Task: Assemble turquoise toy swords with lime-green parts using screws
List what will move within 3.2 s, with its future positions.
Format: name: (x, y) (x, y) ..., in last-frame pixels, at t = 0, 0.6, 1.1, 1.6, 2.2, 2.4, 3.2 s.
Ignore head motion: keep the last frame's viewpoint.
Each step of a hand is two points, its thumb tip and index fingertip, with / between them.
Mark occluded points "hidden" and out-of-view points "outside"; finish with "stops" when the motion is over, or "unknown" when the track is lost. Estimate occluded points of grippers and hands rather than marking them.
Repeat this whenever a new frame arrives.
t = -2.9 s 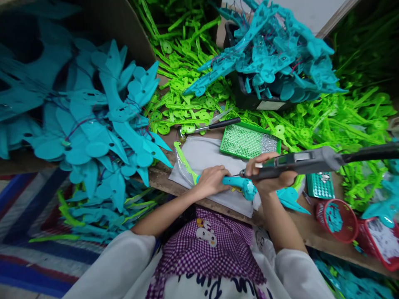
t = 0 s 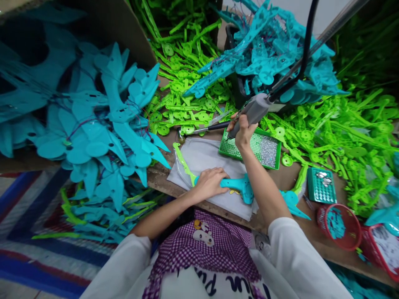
grey electric screwdriver: (251, 114) (330, 142) (382, 197) (386, 194) (376, 196) (359, 193) (333, 188)
turquoise toy sword with lime-green blades: (245, 188) (247, 188) (249, 187) (248, 186) (248, 185) (248, 186) (281, 196)
left hand: (228, 189)/(228, 180) (227, 188)/(228, 179) (227, 187)/(229, 179) (227, 186)/(229, 178) (228, 186)/(229, 178) (228, 186)/(229, 179) (294, 212)/(293, 163)
right hand: (241, 113)/(233, 119) (313, 144)/(277, 139) (356, 217)/(310, 186) (359, 208)/(316, 185) (346, 196)/(314, 182) (331, 195)/(305, 183) (308, 195)/(303, 183)

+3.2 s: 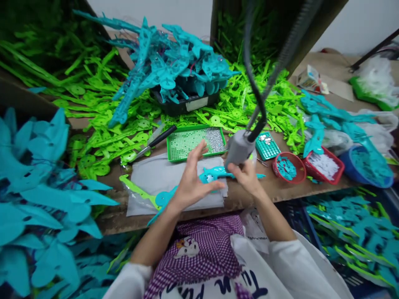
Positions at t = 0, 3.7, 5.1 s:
grey electric screwdriver: (239, 150) (147, 123) (147, 123)
turquoise toy sword with lime-green blades: (209, 176) (224, 190) (196, 181)
left hand: (223, 184)/(207, 146) (255, 189)/(246, 190) (249, 185)/(246, 186)
right hand: (231, 164)/(230, 156) (269, 178)/(264, 180) (254, 147)/(248, 151)

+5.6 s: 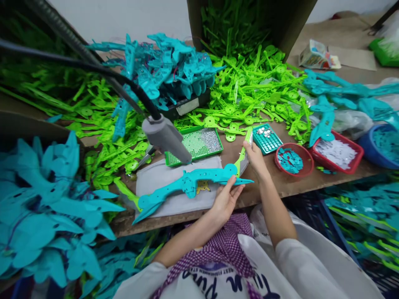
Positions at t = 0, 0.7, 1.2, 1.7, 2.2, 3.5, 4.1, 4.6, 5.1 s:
grey electric screwdriver: (166, 138) (166, 138) (166, 138) (166, 138) (188, 134) (200, 126) (200, 126) (211, 119) (246, 140)
left hand: (234, 177)/(234, 177) (233, 169)/(232, 168) (232, 171)/(232, 171) (188, 187)/(188, 175) stops
right hand: (245, 142)/(242, 146) (245, 164)/(246, 175) (242, 166)/(244, 174) (230, 150)/(231, 145) (165, 141)/(171, 139) (185, 128)/(184, 131) (184, 128)/(183, 131) (199, 127)/(191, 128) (237, 149)/(225, 139)

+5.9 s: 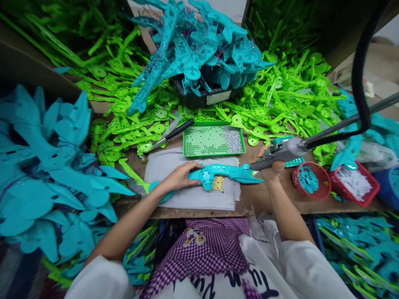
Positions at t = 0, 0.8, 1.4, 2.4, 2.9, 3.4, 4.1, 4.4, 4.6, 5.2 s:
grey electric screwdriver: (281, 154) (226, 121) (248, 121) (305, 172) (299, 177) (303, 172) (260, 125) (249, 120) (239, 125) (217, 128)
left hand: (202, 183)/(204, 167) (201, 184)/(205, 168) (201, 184)/(204, 168) (202, 183)/(204, 168) (202, 183)/(204, 167) (230, 194)/(233, 148) (251, 140)/(248, 134) (250, 145)/(247, 130) (243, 148)/(238, 131) (226, 152)/(221, 139)
right hand: (281, 166)/(261, 153) (227, 123)/(219, 124) (253, 131)/(235, 126) (308, 183)/(279, 169) (301, 191)/(271, 169) (293, 177)/(275, 165) (262, 177)/(261, 185) (353, 175)/(352, 178) (341, 177)/(352, 180) (357, 182)/(362, 184)

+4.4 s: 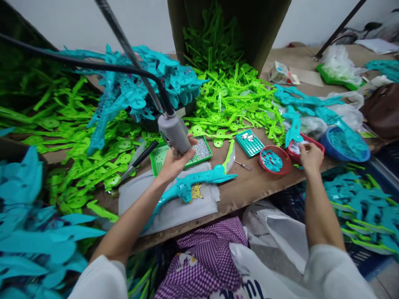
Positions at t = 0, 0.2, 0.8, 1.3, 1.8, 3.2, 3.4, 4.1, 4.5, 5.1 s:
grey electric screwdriver: (175, 135) (173, 139) (157, 147) (153, 143) stops
turquoise toy sword with lime-green blades: (184, 188) (184, 188) (184, 188) (184, 188) (183, 193) (166, 198) (166, 198) (143, 207) (58, 251) (77, 245)
left hand: (195, 152)/(195, 140) (193, 155)/(190, 143) (181, 163)/(177, 154) (167, 184)/(150, 165) (127, 256)/(100, 262) (84, 240)/(107, 219) (93, 230)/(106, 220) (53, 259)/(92, 223) unknown
right hand: (299, 150)/(300, 152) (295, 154)/(303, 153) (307, 154)/(309, 155) (200, 176)/(205, 183) (203, 179)/(209, 181) (145, 211)/(146, 212) (147, 210)/(148, 210) (175, 218)/(175, 204) (159, 199)/(138, 183) (167, 191)/(155, 170)

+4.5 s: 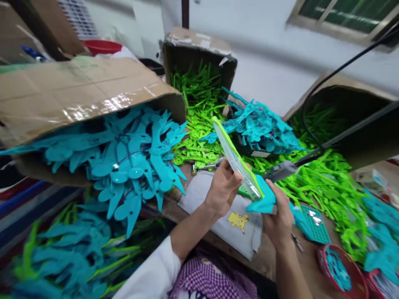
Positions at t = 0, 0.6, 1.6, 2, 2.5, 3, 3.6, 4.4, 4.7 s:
turquoise toy sword with lime-green blades: (271, 198) (297, 206) (307, 227) (303, 252) (278, 237) (277, 224) (281, 210) (287, 224) (269, 232)
left hand: (242, 177)/(241, 162) (245, 172)/(242, 162) (313, 253)/(264, 189) (308, 287)/(275, 208) (263, 287)/(249, 212) (222, 266)/(226, 192) (220, 196)/(212, 180) (241, 225)/(227, 201) (227, 235)/(217, 209)
right hand: (259, 204)/(269, 186) (276, 205)/(283, 187) (289, 225)/(287, 201) (282, 244)/(286, 217) (261, 238)/(264, 219) (247, 226)/(250, 211) (257, 211)/(259, 194) (282, 224)/(280, 203) (275, 239)/(270, 216)

